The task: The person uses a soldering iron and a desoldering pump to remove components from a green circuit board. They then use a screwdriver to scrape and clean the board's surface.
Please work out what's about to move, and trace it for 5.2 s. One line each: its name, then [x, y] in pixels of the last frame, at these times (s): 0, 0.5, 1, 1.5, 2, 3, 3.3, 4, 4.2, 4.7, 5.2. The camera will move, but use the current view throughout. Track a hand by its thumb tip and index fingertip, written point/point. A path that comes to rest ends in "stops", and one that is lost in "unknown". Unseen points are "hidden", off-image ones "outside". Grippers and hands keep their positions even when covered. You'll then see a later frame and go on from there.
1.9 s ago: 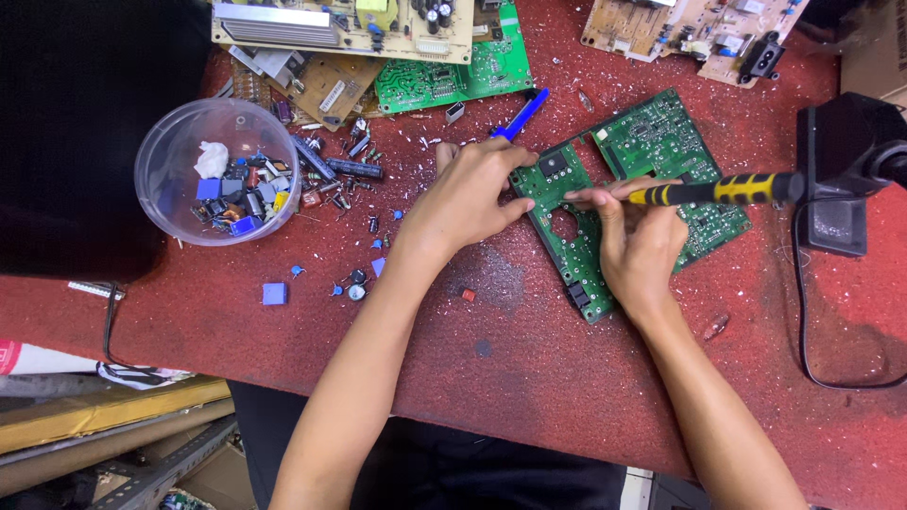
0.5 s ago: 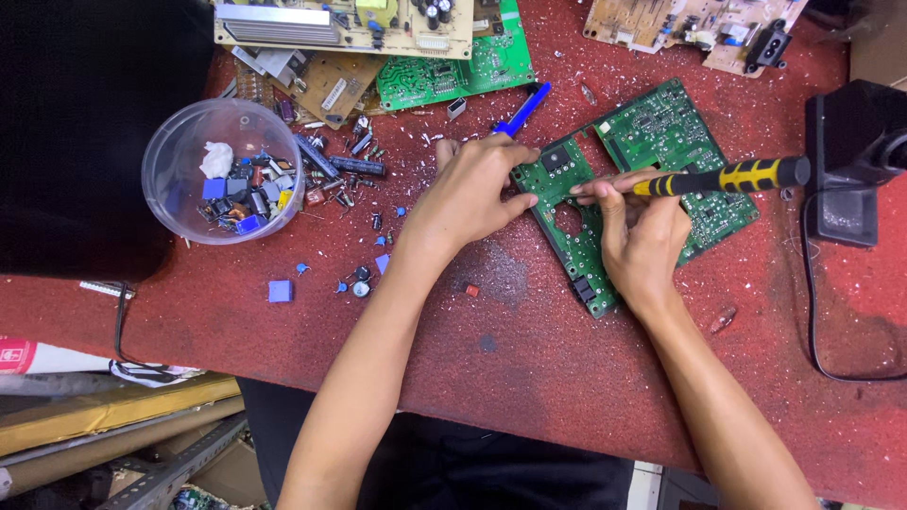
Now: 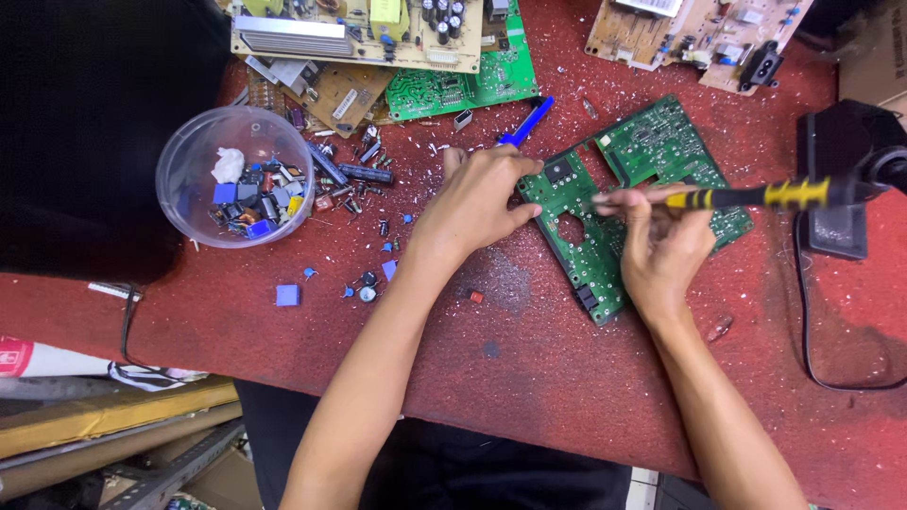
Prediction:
green circuit board with cutouts: [633, 195] [635, 198] [638, 197] [636, 245] [592, 240] [560, 169] stops
yellow and black screwdriver: [723, 198] [700, 183] [750, 188] [739, 203] [699, 135] [841, 195] [750, 272] [735, 288] [736, 287] [750, 273] [735, 281]
left hand: [531, 212]/[535, 174] [528, 210]/[533, 172] [539, 213]/[536, 179] [563, 218]/[550, 231] [590, 321]/[578, 321] [572, 270]/[563, 180] [579, 273]/[574, 177] [571, 271]/[577, 172] [573, 271]/[577, 170] [570, 272]/[578, 175] [570, 272]/[584, 175]
right hand: [630, 190]/[643, 195] [609, 189]/[629, 188] [657, 184]/[674, 187] [741, 232]/[741, 248] [685, 175]/[681, 165] [786, 176]/[788, 169] [688, 218]/[689, 215] [663, 253]/[662, 245] [664, 251]/[659, 244] [663, 237]/[655, 235] [650, 243]/[646, 235]

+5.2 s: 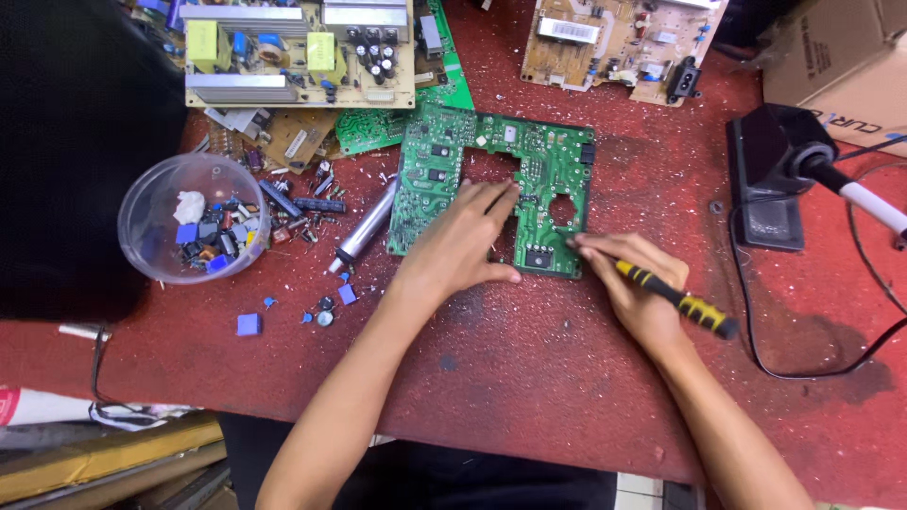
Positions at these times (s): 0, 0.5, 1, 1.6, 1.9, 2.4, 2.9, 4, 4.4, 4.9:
yellow and black screwdriver: [655, 285] [639, 314] [654, 256] [662, 240] [664, 274] [672, 277] [695, 245] [617, 271] [613, 268] [621, 271]
left hand: [516, 287]/[519, 196] [598, 339]/[578, 281] [592, 344]/[578, 281] [591, 348]/[577, 283] [600, 342]/[580, 280] [595, 340]/[580, 280] [590, 340]/[580, 302] [591, 335]/[577, 279] stops
right hand: [579, 254]/[574, 248] [588, 282]/[570, 263] [584, 243]/[574, 236] [576, 227]/[568, 223] [593, 243]/[580, 233] [594, 249]/[583, 244] [662, 238]/[645, 222] [607, 279]/[588, 240] [600, 278]/[587, 239] [613, 281]/[583, 241]

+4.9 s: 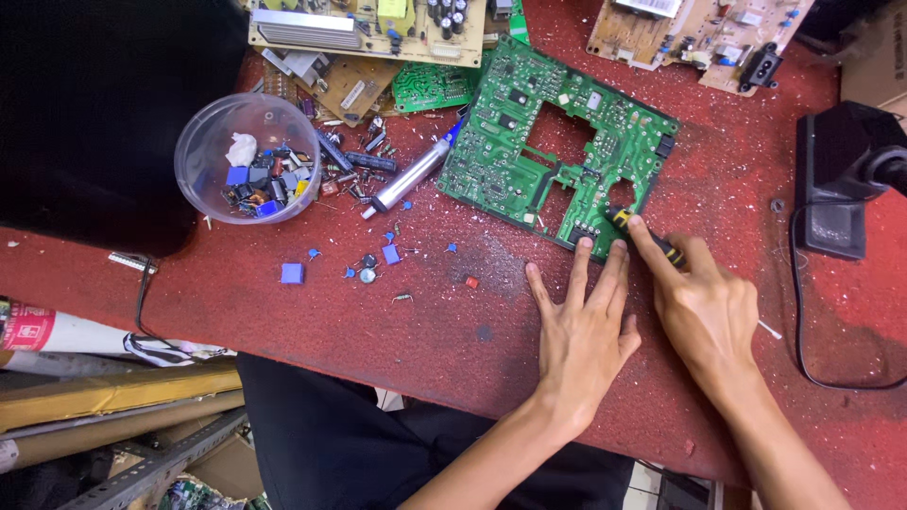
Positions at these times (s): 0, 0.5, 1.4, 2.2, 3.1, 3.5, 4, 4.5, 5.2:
green circuit board with cutouts: [557, 153] [550, 151] [551, 149] [541, 144] stops
yellow and black screwdriver: [673, 256] [667, 247] [669, 243] [806, 250] [746, 201] [736, 209] [734, 212] [732, 216] [728, 196]
left hand: [632, 321]/[625, 260] [631, 323]/[623, 259] [636, 316]/[624, 259] [639, 305]/[619, 251] [577, 276]/[551, 226] [580, 276]/[544, 224] [581, 275]/[539, 224] [586, 276]/[541, 224] [596, 277]/[541, 221]
right hand: [663, 266]/[636, 222] [650, 239]/[639, 212] [657, 250]/[642, 218] [761, 204]/[747, 165] [652, 195]/[654, 191] [651, 200]/[654, 196] [648, 200]/[654, 198] [637, 203]/[647, 202] [625, 192]/[633, 192]

